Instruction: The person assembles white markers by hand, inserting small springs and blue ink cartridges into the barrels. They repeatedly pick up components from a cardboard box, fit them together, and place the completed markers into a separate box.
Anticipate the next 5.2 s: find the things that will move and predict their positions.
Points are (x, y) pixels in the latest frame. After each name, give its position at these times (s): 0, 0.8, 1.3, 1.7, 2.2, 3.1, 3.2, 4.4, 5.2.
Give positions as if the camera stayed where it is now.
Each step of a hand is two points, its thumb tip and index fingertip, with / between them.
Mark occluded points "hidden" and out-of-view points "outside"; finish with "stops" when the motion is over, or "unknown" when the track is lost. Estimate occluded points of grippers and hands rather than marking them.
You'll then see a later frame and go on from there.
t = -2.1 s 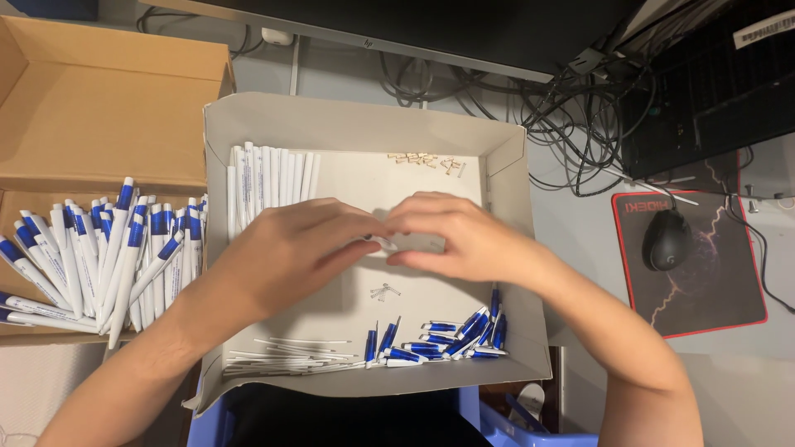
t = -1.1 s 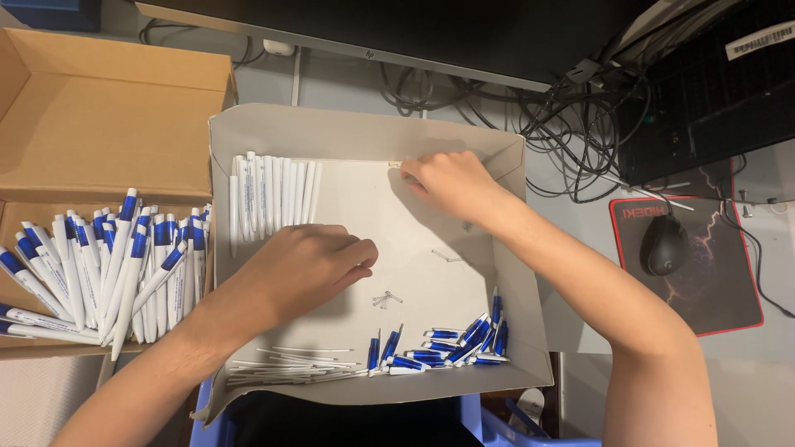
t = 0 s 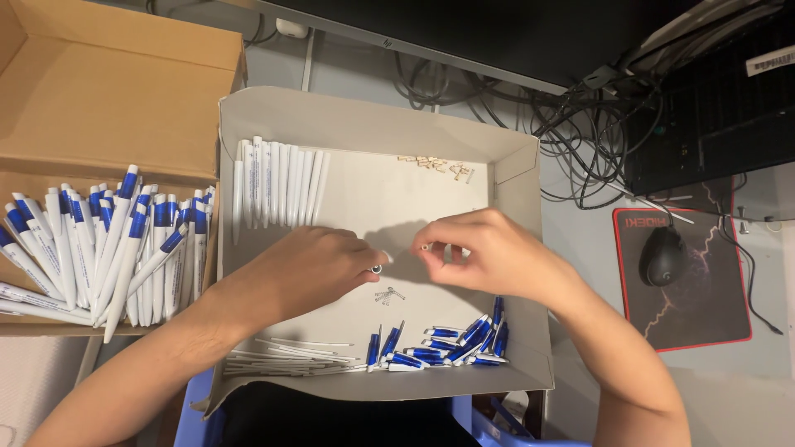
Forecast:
white pen barrel: (373, 268) (384, 256) (381, 258) (382, 256) (387, 245) (389, 250) (388, 245) (341, 227) (341, 217)
blue and white pen cap: (391, 339) (391, 339) (391, 339) (391, 339) (391, 339) (395, 330) (394, 325) (395, 217) (375, 219)
small gold pen insert: (425, 247) (401, 252) (398, 255) (395, 256) hidden hidden hidden hidden hidden
left hand: (373, 274)/(364, 273) (385, 269)/(387, 258) (382, 272)/(383, 262) (384, 267)/(388, 256) (383, 258)/(403, 236) (379, 258)/(407, 241) (379, 257)/(407, 235) (359, 232)/(371, 210) (357, 230)/(366, 212)
right hand: (424, 254)/(422, 260) (419, 256)/(401, 258) (411, 257)/(398, 255) (409, 262)/(395, 260) (399, 324)/(393, 327) (412, 336)/(415, 327) (414, 325)/(417, 320) (392, 236)/(383, 227) (358, 231)/(364, 235)

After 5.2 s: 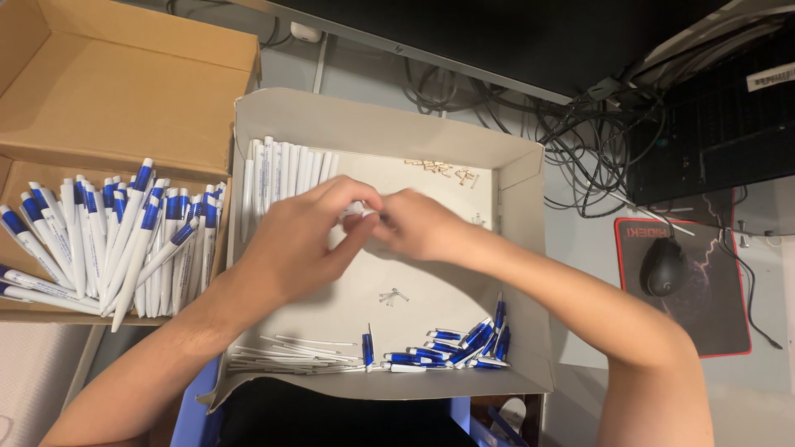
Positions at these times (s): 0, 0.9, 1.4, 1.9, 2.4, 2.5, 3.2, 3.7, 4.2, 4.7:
white pen barrel: (352, 212) (344, 242) (340, 235) (318, 219) (336, 225) (338, 227) (346, 242) (353, 211) (353, 201) (355, 203)
blue and white pen cap: (383, 219) (417, 213) (433, 188) (424, 197) (404, 214) (405, 215) (418, 214) (423, 210) (428, 197) (423, 202)
small gold pen insert: hidden hidden (386, 219) (374, 198) (384, 211) hidden hidden hidden hidden hidden
left hand: (367, 225)/(376, 208) (386, 233)/(390, 227) (378, 224)/(385, 222) (363, 198)/(365, 199) (381, 212)/(382, 214) (382, 216)/(384, 218) (395, 223)/(413, 222) (375, 229)/(378, 198) (372, 205)/(384, 188) (373, 207)/(380, 198)
right hand: (366, 228)/(370, 233) (391, 217)/(399, 245) (426, 184)/(384, 204) (419, 208)/(397, 178) (402, 229)/(386, 209) (402, 232)/(389, 212) (395, 232)/(396, 223) (403, 223)/(395, 204) (425, 205)/(416, 187) (417, 210)/(414, 192)

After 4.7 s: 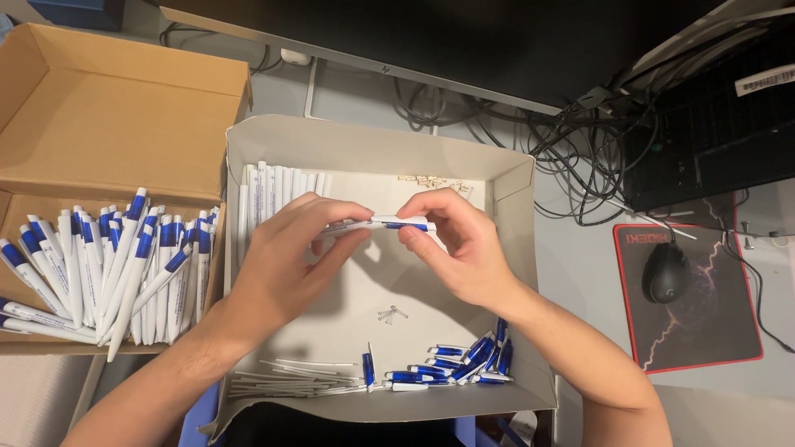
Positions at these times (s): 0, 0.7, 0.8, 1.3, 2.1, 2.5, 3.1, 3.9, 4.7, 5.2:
white pen barrel: (343, 227) (375, 253) (383, 265) (400, 283) (400, 298) (405, 304) (399, 304) (399, 306) (399, 307) (402, 314)
blue and white pen cap: (409, 225) (419, 252) (426, 264) (433, 284) (427, 298) (427, 303) (423, 306) (425, 309) (423, 311) (419, 314)
left hand: (361, 230)/(367, 221) (382, 264)/(397, 242) (390, 276)/(404, 258) (402, 293)/(416, 276) (410, 314)/(415, 284) (412, 315)/(405, 296) (405, 317)/(408, 292) (374, 310)/(410, 286) (376, 312)/(412, 282) (398, 320)/(392, 307)
right hand: (406, 230)/(402, 213) (403, 257)/(399, 247) (411, 269)/(409, 271) (433, 290)/(419, 273) (445, 302)/(446, 314) (448, 301)/(454, 326) (435, 311)/(430, 304) (431, 319)/(428, 308) (424, 321)/(427, 306) (429, 316)/(449, 324)

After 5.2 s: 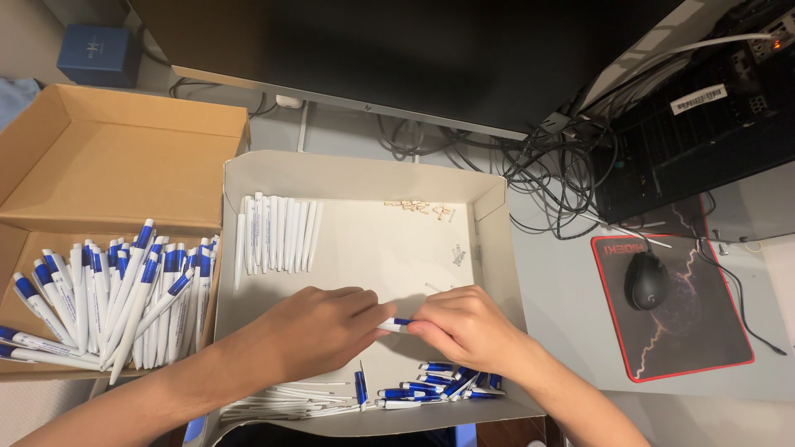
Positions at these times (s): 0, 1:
right hand: (410, 323)/(431, 332) (414, 322)/(409, 316)

